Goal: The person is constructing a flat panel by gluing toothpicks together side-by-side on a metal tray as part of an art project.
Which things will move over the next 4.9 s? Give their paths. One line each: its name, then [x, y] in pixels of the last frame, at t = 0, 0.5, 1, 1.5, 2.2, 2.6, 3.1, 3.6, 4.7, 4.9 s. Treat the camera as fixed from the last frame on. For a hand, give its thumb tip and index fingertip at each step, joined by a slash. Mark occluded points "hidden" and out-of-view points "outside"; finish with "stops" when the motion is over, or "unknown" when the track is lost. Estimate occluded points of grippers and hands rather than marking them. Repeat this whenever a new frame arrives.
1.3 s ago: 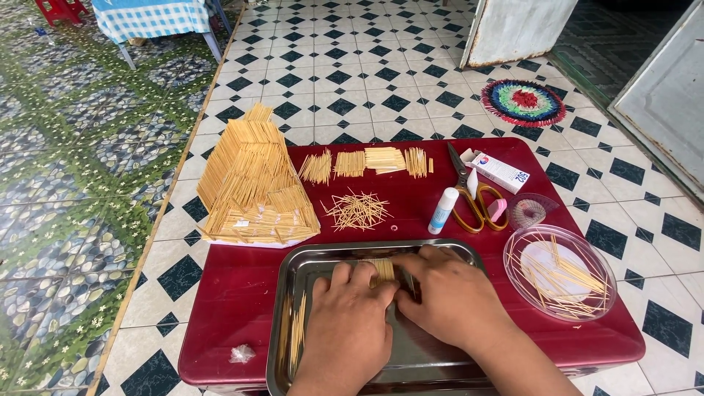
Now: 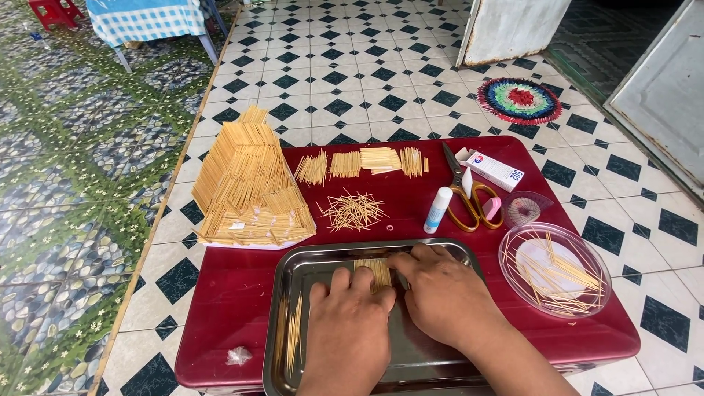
right hand: [413, 284]/[390, 264] [409, 288]/[394, 272] [411, 291]/[398, 277] [412, 297]/[399, 280] [407, 290]/[391, 267] [408, 286]/[392, 262] [407, 290]/[395, 269] [412, 295]/[400, 275] [410, 295]/[400, 272] [409, 294]/[397, 268]

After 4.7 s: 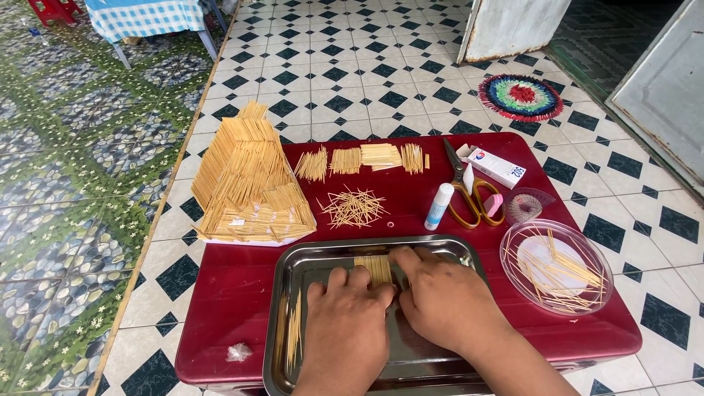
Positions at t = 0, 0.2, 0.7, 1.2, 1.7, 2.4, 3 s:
left hand: [371, 314]/[385, 303] [370, 314]/[384, 304] [372, 314]/[384, 304] [376, 313]/[387, 295] [264, 300]/[273, 292] [275, 341]/[280, 332] [280, 332]/[281, 323]
right hand: [410, 293]/[400, 270] [409, 292]/[398, 265] [406, 288]/[391, 262] [397, 295]/[391, 268] [397, 291]/[389, 259] [425, 272]/[417, 258] [439, 266]/[430, 254]

